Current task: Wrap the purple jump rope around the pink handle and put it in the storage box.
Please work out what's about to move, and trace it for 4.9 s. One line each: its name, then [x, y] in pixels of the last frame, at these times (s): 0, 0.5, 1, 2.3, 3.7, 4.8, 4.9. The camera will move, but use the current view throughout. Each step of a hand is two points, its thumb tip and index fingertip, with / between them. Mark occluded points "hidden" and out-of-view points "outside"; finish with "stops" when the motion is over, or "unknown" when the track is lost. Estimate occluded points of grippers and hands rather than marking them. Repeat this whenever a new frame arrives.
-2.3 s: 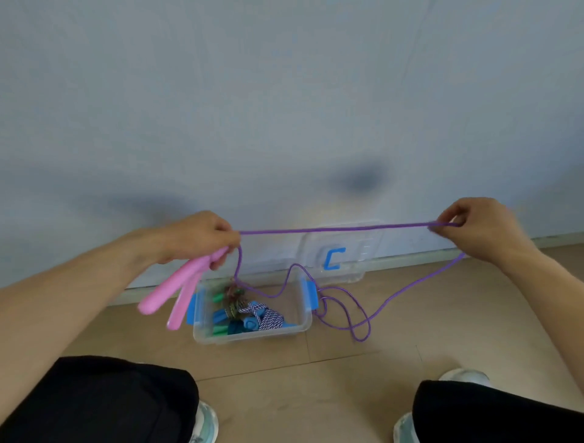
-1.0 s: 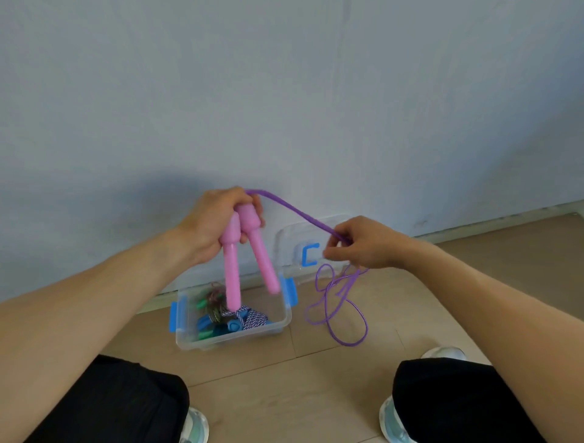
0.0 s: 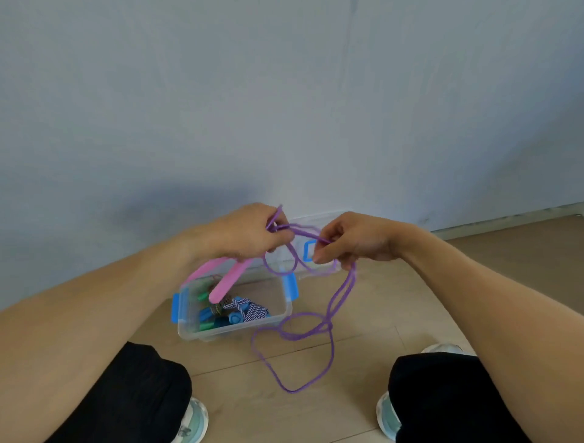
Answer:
purple jump rope with pink handles: [239, 263] [178, 238] [238, 276] [307, 219] [318, 199] [294, 202] [297, 207]
left hand: [293, 233]/[282, 242] [188, 185]/[188, 197] [280, 265]/[287, 261] [314, 251]/[305, 260] [325, 210]/[309, 237] [280, 216]/[267, 226] [278, 219]/[266, 228]
right hand: [318, 264]/[320, 263] [414, 274]/[421, 287] [297, 263]/[275, 222] [313, 184]/[319, 202] [359, 148]/[341, 167] [308, 218]/[294, 229] [310, 222]/[294, 231]

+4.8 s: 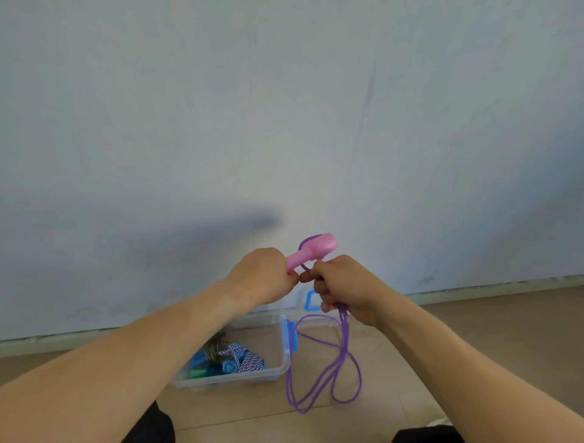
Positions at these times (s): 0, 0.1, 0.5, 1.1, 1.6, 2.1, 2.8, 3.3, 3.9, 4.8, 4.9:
purple jump rope with pink handles: [304, 256] [306, 260] [314, 242] [309, 244] [301, 268] [321, 326] [330, 264] [316, 250] [276, 235] [364, 327] [356, 294]
left hand: [289, 267]/[276, 277] [286, 270]/[275, 278] [318, 252]/[295, 276] [316, 259]/[297, 276] [310, 283]/[275, 290] [299, 341]/[288, 322] [334, 302]/[308, 297] [319, 285]/[301, 282] [279, 256]/[262, 259] [370, 361]/[340, 338] [367, 332]/[329, 319]
right hand: [316, 273]/[302, 282] [318, 276]/[301, 284] [341, 232]/[335, 221] [316, 268]/[312, 278] [311, 287]/[317, 297] [322, 311]/[338, 291] [330, 263]/[310, 255] [308, 253]/[306, 262] [301, 265]/[314, 285] [330, 294]/[327, 290] [336, 230]/[329, 242]

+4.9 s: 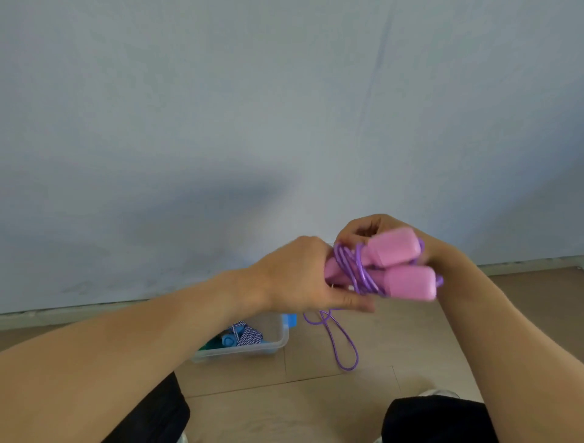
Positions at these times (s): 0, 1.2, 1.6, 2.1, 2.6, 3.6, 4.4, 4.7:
purple jump rope with pink handles: [361, 269] [294, 211] [311, 255] [350, 318] [339, 252] [300, 219] [327, 293] [350, 310]
left hand: [372, 306]/[333, 294] [303, 238]/[288, 246] [302, 279]/[284, 281] [326, 323]/[313, 309] [337, 282]/[314, 281] [294, 247]/[293, 244] [336, 315]/[309, 302] [357, 287]/[332, 314]
right hand: [341, 204]/[334, 216] [319, 235]/[328, 249] [322, 271]/[330, 266] [331, 288]/[341, 274] [352, 255]/[350, 246] [315, 242]/[310, 263] [316, 263]/[337, 271] [329, 262]/[346, 262]

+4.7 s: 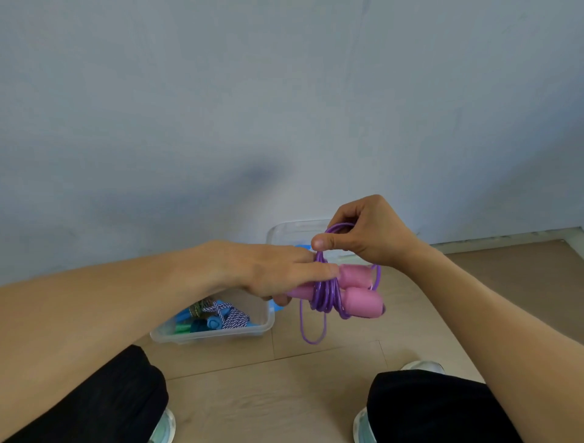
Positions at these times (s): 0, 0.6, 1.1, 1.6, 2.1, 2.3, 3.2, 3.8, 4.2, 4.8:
purple jump rope with pink handles: [331, 290] [334, 229] [327, 224] [316, 190] [317, 224] [321, 264] [290, 262] [311, 226] [309, 209] [274, 190]
left hand: [339, 265]/[312, 295] [325, 201]/[347, 239] [319, 197]/[332, 246] [295, 172]/[322, 201] [300, 208]/[296, 212] [331, 207]/[298, 263] [296, 240]/[276, 252] [305, 194]/[313, 248] [297, 177]/[318, 229] [256, 162]/[270, 195]
right hand: [309, 240]/[329, 239] [340, 236]/[326, 226] [337, 226]/[336, 232] [334, 209]/[328, 230] [316, 242]/[336, 252] [308, 251]/[322, 235] [342, 203]/[348, 217] [340, 222]/[335, 218] [323, 206]/[320, 202] [286, 232]/[295, 259]

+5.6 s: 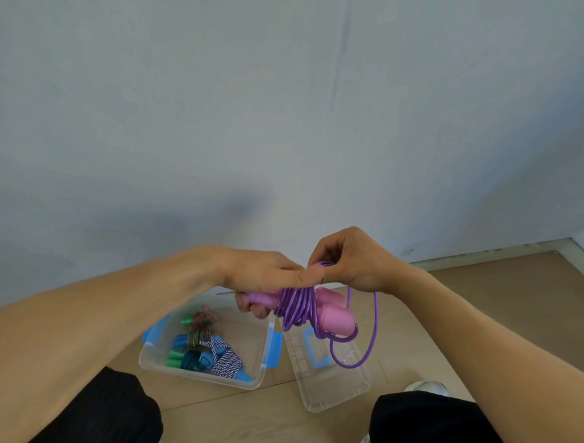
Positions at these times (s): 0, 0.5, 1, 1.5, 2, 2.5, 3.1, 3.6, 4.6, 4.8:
purple jump rope with pink handles: [303, 306] [285, 217] [288, 240] [306, 277] [319, 220] [326, 234] [291, 230] [287, 235] [295, 232] [288, 237]
left hand: [325, 274]/[305, 308] [288, 193]/[298, 224] [304, 232]/[281, 242] [316, 261]/[304, 302] [317, 198]/[336, 234] [332, 226]/[332, 251] [302, 229]/[305, 233] [294, 219]/[305, 232] [311, 256]/[304, 228] [295, 264]/[292, 241]
right hand: [302, 278]/[310, 273] [335, 224]/[319, 237] [311, 261]/[335, 278] [327, 243]/[326, 244] [342, 214]/[328, 214] [348, 206]/[324, 216] [333, 199]/[308, 223] [332, 223]/[317, 198] [318, 223]/[313, 191] [307, 234]/[303, 216]

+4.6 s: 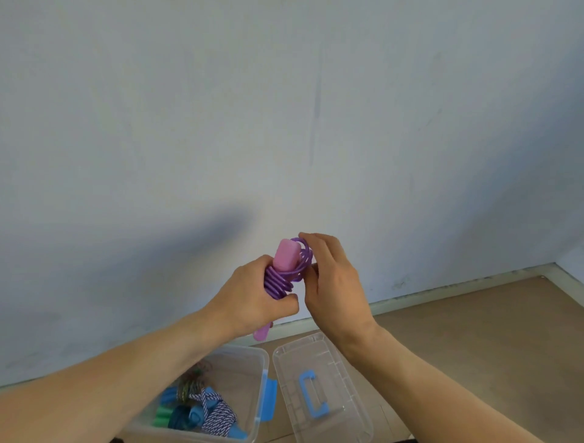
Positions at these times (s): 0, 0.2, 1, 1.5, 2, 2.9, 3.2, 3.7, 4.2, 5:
purple jump rope with pink handles: [282, 277] [276, 283] [280, 298] [285, 287] [291, 299] [292, 299] [293, 289] [292, 277] [300, 269] [264, 315]
left hand: [298, 300]/[291, 273] [284, 309]/[279, 286] [283, 325]/[293, 287] [289, 323]/[289, 273] [287, 331]/[290, 288] [288, 333]/[289, 324] [291, 308]/[295, 296] [297, 297]/[287, 269] [287, 291]/[292, 238] [284, 275]/[288, 273]
right hand: [304, 268]/[298, 237] [294, 278]/[290, 261] [305, 316]/[297, 300] [312, 272]/[313, 264] [322, 299]/[322, 292] [328, 277]/[331, 283] [324, 271]/[320, 276] [316, 262]/[315, 251] [318, 261]/[327, 239] [288, 285]/[285, 286]

